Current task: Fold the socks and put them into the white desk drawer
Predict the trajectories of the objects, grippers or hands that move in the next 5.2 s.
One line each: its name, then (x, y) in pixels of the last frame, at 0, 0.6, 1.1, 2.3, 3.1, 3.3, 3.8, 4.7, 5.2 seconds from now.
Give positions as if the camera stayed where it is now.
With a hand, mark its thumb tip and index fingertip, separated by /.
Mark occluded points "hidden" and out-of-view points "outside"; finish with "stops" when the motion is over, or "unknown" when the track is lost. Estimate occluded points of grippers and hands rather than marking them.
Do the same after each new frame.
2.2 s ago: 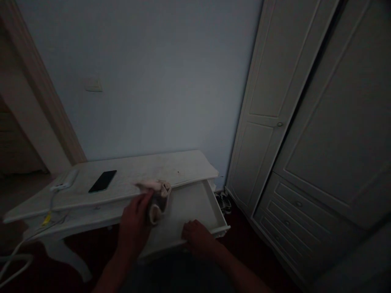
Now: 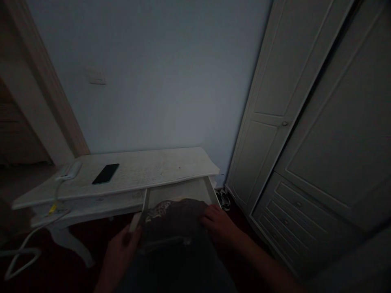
grey and beige patterned cloth: (171, 221) (183, 236) (199, 230) (194, 231) (182, 211) (179, 215) (171, 212) (175, 190) (176, 211)
left hand: (142, 226)/(140, 231) (178, 247)/(175, 233) (196, 234)/(198, 226) (147, 231)/(151, 226) (177, 202)/(177, 202) (174, 200)/(168, 198) (163, 197)/(164, 191) (163, 194)/(168, 187) (165, 222)/(163, 226)
right hand: (206, 227)/(200, 225) (191, 248)/(192, 230) (211, 235)/(208, 224) (191, 244)/(188, 229) (193, 181)/(182, 187) (187, 204)/(198, 188) (192, 195)/(192, 179) (188, 192)/(183, 183) (169, 231)/(161, 212)

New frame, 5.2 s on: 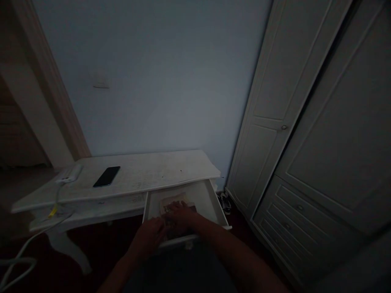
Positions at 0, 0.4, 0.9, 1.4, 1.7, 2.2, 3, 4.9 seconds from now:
grey and beige patterned cloth: (177, 214) (180, 214) (187, 206) (162, 215) (198, 207) (187, 207) (172, 206) (165, 203)
left hand: (166, 225)/(165, 229) (167, 233)/(163, 239) (168, 235)/(164, 238) (167, 235)/(166, 236) (167, 234)/(165, 239) (166, 235)/(167, 238) (165, 235)/(166, 239) (164, 235)/(165, 240)
right hand: (170, 234)/(162, 215) (176, 233)/(167, 213) (180, 212)/(185, 192) (158, 228)/(151, 213) (194, 216)/(189, 201) unknown

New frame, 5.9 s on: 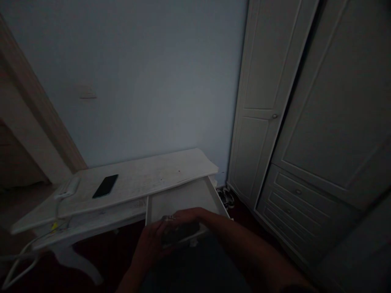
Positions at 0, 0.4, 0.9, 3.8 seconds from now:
grey and beige patterned cloth: (178, 230) (203, 234) (147, 253) (217, 215)
left hand: (172, 242)/(168, 224) (172, 233)/(170, 219) (144, 218)/(154, 213) (180, 243)/(177, 240)
right hand: (170, 229)/(174, 230) (209, 246)/(196, 227) (140, 270)/(137, 259) (210, 215)/(210, 211)

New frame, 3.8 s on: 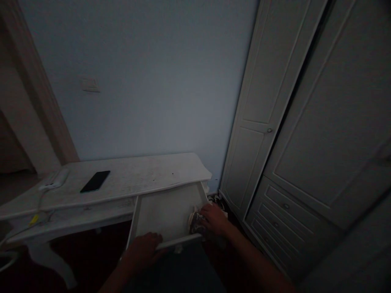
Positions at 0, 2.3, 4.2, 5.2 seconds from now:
grey and beige patterned cloth: (205, 222) (165, 244) (171, 226) (170, 212)
left hand: (165, 248)/(162, 244) (147, 248)/(165, 228) (149, 249)/(150, 230) (149, 249)/(150, 227)
right hand: (198, 221)/(199, 217) (156, 238)/(157, 237) (173, 231)/(170, 219) (159, 219)/(169, 200)

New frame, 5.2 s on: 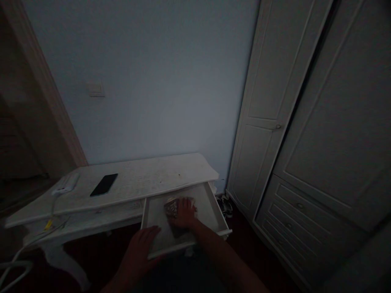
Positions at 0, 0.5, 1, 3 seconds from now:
grey and beige patterned cloth: (178, 215) (174, 224) (173, 216) (143, 243)
left hand: (160, 253)/(160, 230) (165, 226)/(171, 216) (166, 219)/(172, 206) (140, 241)/(139, 231)
right hand: (168, 222)/(177, 202) (186, 231)/(186, 214) (191, 252)/(193, 240) (181, 253)/(184, 246)

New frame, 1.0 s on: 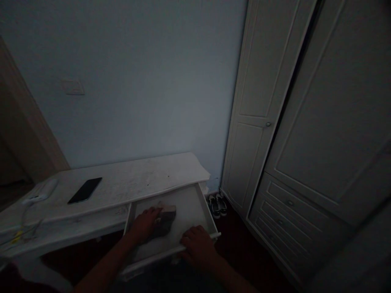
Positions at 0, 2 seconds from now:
grey and beige patterned cloth: (161, 221) (125, 253)
left hand: (154, 224)/(161, 209) (121, 252)/(122, 240)
right hand: (177, 259)/(181, 245) (167, 261)/(171, 252)

